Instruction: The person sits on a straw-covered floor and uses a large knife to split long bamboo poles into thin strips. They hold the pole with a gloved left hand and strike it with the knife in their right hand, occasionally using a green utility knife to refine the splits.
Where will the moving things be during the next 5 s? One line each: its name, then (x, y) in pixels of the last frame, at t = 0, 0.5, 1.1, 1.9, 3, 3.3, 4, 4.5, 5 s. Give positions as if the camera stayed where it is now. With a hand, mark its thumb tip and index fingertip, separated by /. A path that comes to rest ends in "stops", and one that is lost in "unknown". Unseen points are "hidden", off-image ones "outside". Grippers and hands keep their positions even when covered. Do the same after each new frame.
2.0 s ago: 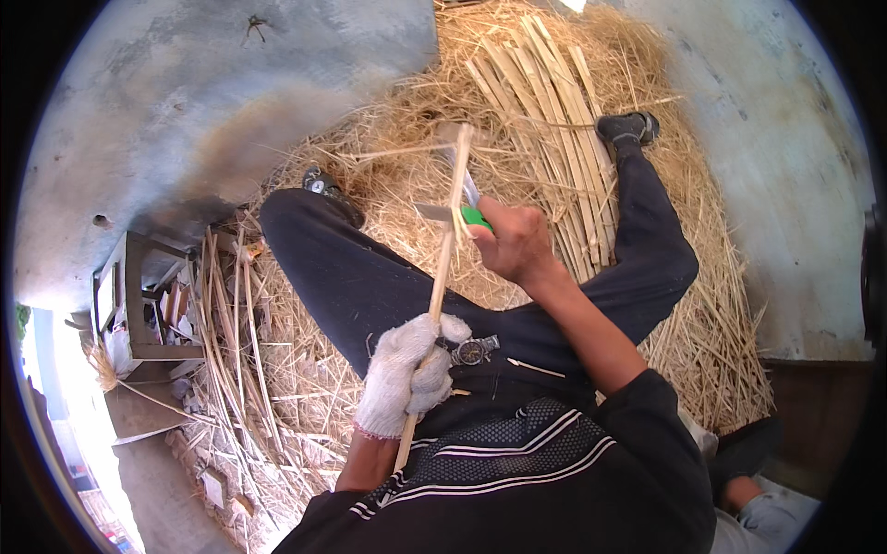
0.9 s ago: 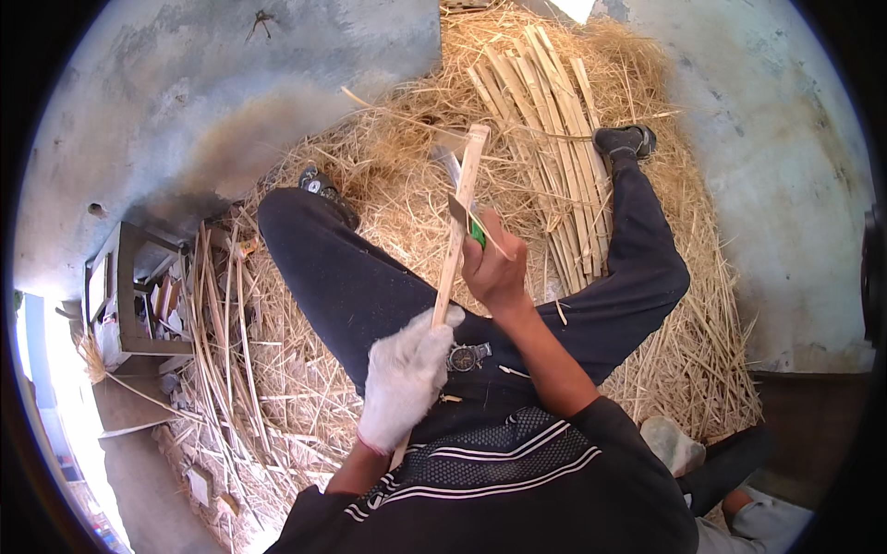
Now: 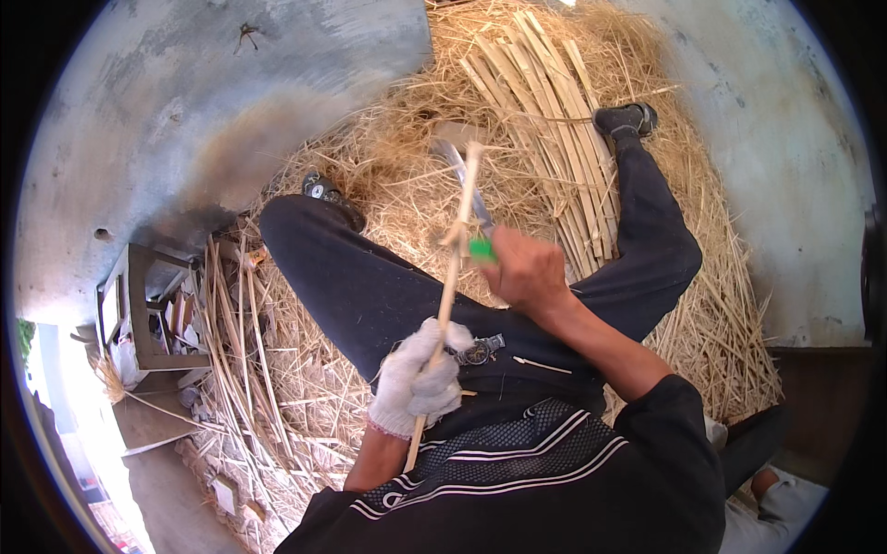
long bamboo strip: (450, 281) (400, 277) (289, 212) (306, 53) outside (361, 5) outside outside outside
green utility knife: (480, 248) (461, 259) (464, 157) (446, 238) (479, 268) stops
large steel machete: (478, 205) (478, 205) (478, 205) (478, 205) (480, 195) (508, 190) (480, 137) (460, 149) (474, 123)
left hand: (424, 323)/(457, 342) (395, 299)/(418, 308) (393, 324)/(379, 278) (321, 47)/(325, 40) outside outside outside outside outside
right hand: (468, 255)/(505, 248) (449, 271)/(456, 286) (452, 133)/(445, 147) (445, 245)/(456, 237) (501, 239)/(503, 238) (521, 239)/(519, 240) (490, 181)/(495, 206) (471, 182)/(472, 209) (481, 153)/(481, 185)

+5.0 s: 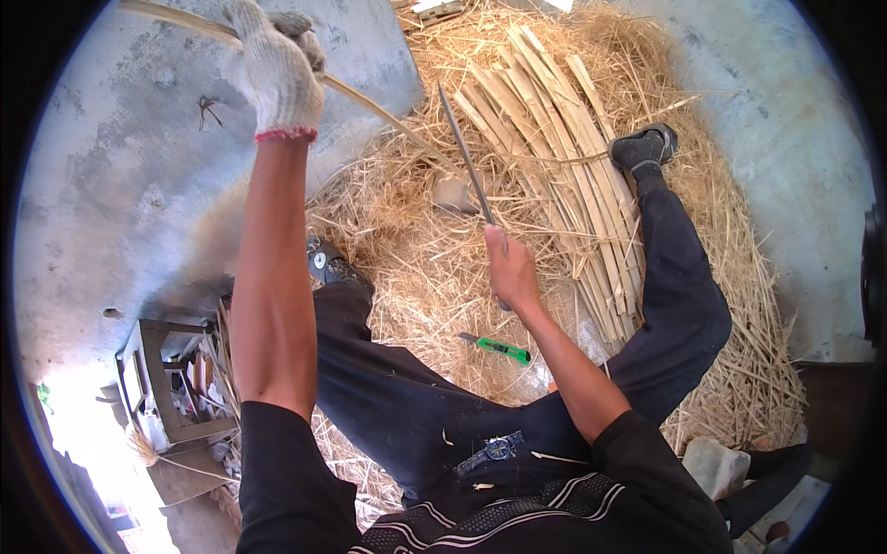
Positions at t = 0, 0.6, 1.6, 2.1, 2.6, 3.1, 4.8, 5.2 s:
long bamboo strip: (312, 72) (323, 66) (323, 75) (312, 83) (327, 79) (313, 83) (301, 107) (295, 108)
large steel machete: (478, 191) (481, 230) (469, 154) (499, 251) (470, 235) (472, 240) (463, 237) (478, 250)
left hand: (231, 9)/(290, 27) outside/(311, 15) outside/(299, 18) (237, 12)/(291, 31) outside/(305, 16) (234, 8)/(290, 27) (204, 42)/(250, 60) (225, 46)/(254, 46)
right hand: (490, 234)/(493, 265) (493, 246)/(488, 276) (480, 212)/(487, 215) (500, 283)/(503, 289) (469, 264)/(478, 291) (476, 256)/(483, 282) (461, 256)/(459, 282) (478, 268)/(479, 299)

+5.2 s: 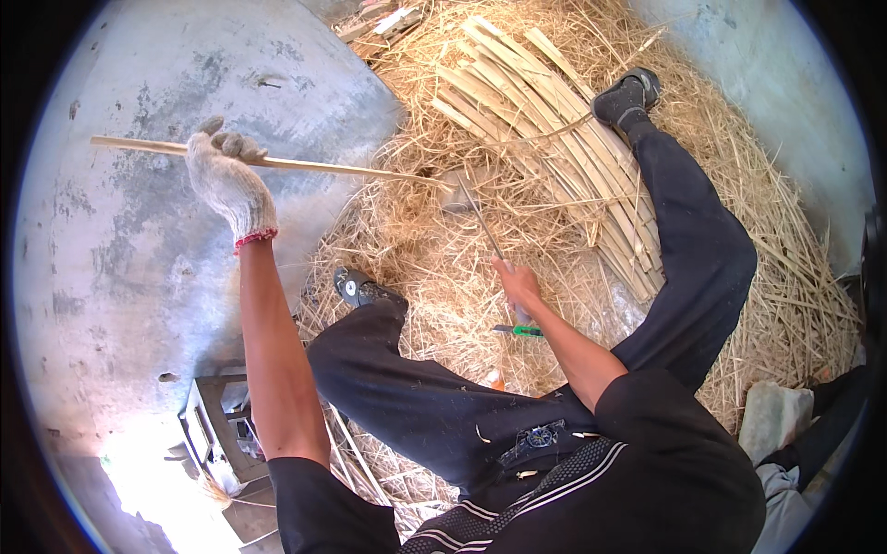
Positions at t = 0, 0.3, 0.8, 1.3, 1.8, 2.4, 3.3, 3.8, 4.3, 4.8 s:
long bamboo strip: (270, 162) (280, 144) (293, 127) (280, 146) (271, 164) (270, 162) (295, 137) (288, 148) (283, 153) (298, 148)
large steel machete: (491, 240) (463, 223) (445, 221) (468, 225) (473, 235) (438, 219) (473, 235) (455, 226) (459, 241) (475, 239)
left hand: (194, 132)/(219, 122) (235, 92)/(253, 123) (245, 63)/(275, 105) (218, 97)/(252, 135) (206, 120)/(238, 149) (208, 115)/(243, 139) (230, 90)/(259, 117) (222, 117)/(247, 128) (207, 119)/(239, 112) (216, 105)/(253, 105)
right hand: (494, 257)/(504, 286) (468, 250)/(485, 280) (461, 246)/(475, 276) (470, 243)/(478, 270) (468, 245)/(479, 275) (453, 246)/(471, 270) (468, 250)/(479, 275) (461, 258)/(471, 278) (455, 261)/(465, 279) (478, 255)/(488, 276)

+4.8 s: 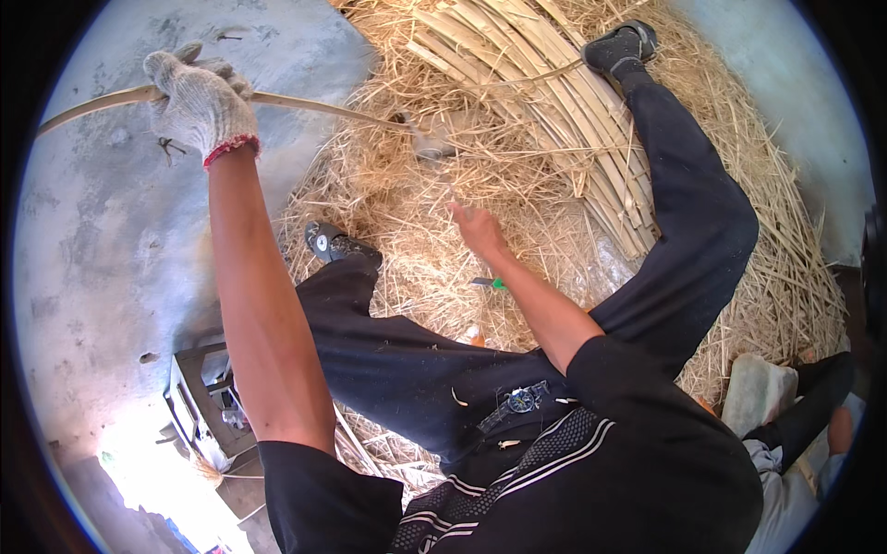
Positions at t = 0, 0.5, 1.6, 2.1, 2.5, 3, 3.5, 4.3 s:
long bamboo strip: (249, 96) (243, 101) (242, 117) (236, 142) (235, 122) (246, 108) (252, 102) (251, 118)
large steel machete: (452, 187) (454, 175) (428, 159) (416, 169) (452, 176) (422, 167) (451, 185) (454, 179)
left hand: (161, 63)/(201, 56) (189, 56)/(212, 72) (225, 96)/(223, 104) (214, 116)/(212, 129) (221, 90)/(217, 110) (213, 80)/(223, 82) (220, 79)/(227, 80) (185, 96)/(219, 88)
right hand: (454, 204)/(465, 227) (447, 186)/(455, 214) (437, 187)/(449, 216) (440, 192)/(455, 215) (459, 192)/(471, 209) (438, 197)/(450, 216) (452, 201)/(467, 222) (458, 198)/(469, 225)

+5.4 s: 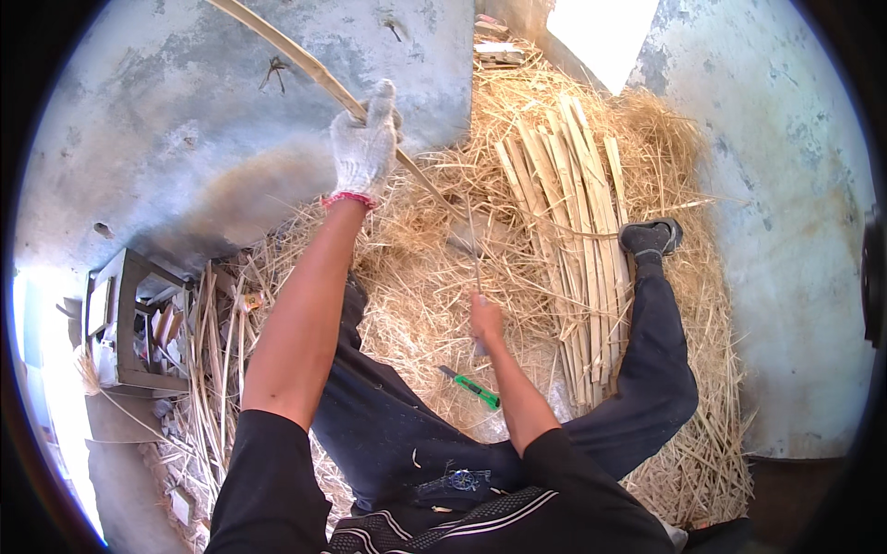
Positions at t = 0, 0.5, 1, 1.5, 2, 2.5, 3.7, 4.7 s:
long bamboo strip: (369, 122) (353, 130) (370, 124) (379, 132) (428, 128) (429, 122) (323, 369) (406, 448)
large steel machete: (477, 270) (475, 262) (485, 259) (485, 267) (480, 237) (482, 278) (613, 217) (527, 237)
left hand: (387, 81)/(395, 119) (373, 88)/(380, 120) (379, 89)/(388, 127) (394, 89)/(405, 133) (450, 76)/(442, 117) (447, 76)/(446, 119) (147, 432)/(174, 440) (420, 432)/(427, 453)
right hand: (471, 289)/(473, 313) (473, 281)/(479, 303) (478, 273)/(478, 296) (485, 287)/(492, 305) (485, 278)/(480, 309) (486, 298)/(476, 326) (545, 253)/(515, 269) (510, 380)/(518, 381)

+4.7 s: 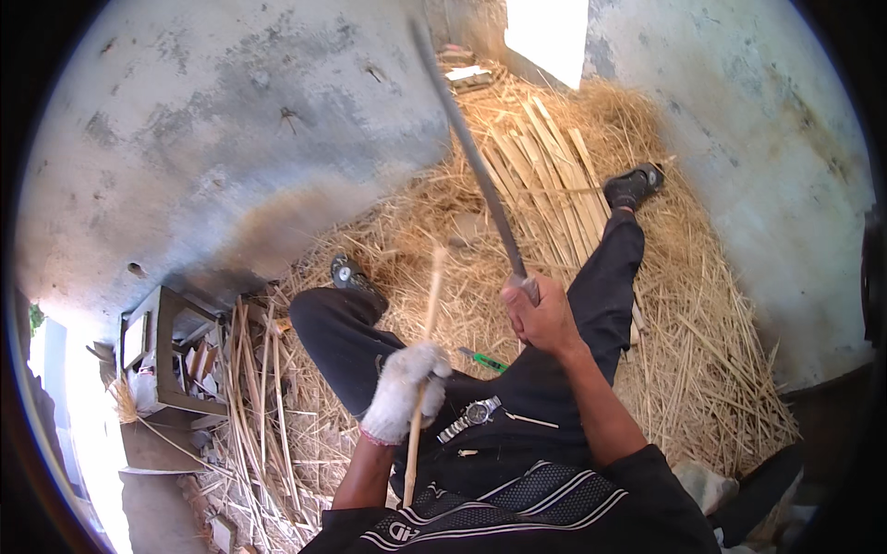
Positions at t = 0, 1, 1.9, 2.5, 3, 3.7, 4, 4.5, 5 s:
long bamboo strip: (423, 367) (423, 394) (435, 361) (383, 352) (324, 280) (390, 144) (371, 126) (338, 118) (328, 137)
large steel machete: (485, 187) (425, 293) (545, 219) (536, 213) (519, 230) (537, 272) (533, 272) (500, 279) (500, 279)
left hand: (432, 349)/(441, 372) (416, 357)/(425, 389) (428, 332)/(431, 370) (472, 464)/(471, 462) (244, 275)/(286, 268) (405, 119)/(412, 134) (261, 70)/(304, 64) (206, 32)/(226, 48) (195, 43)/(205, 57)
right hand: (497, 295)/(507, 303) (499, 315)/(504, 310) (538, 291)/(543, 304) (488, 246)/(481, 262) (504, 221)/(494, 234) (515, 296)/(517, 307) (513, 294)/(516, 311) (499, 318)/(504, 324) (499, 315)/(505, 323)

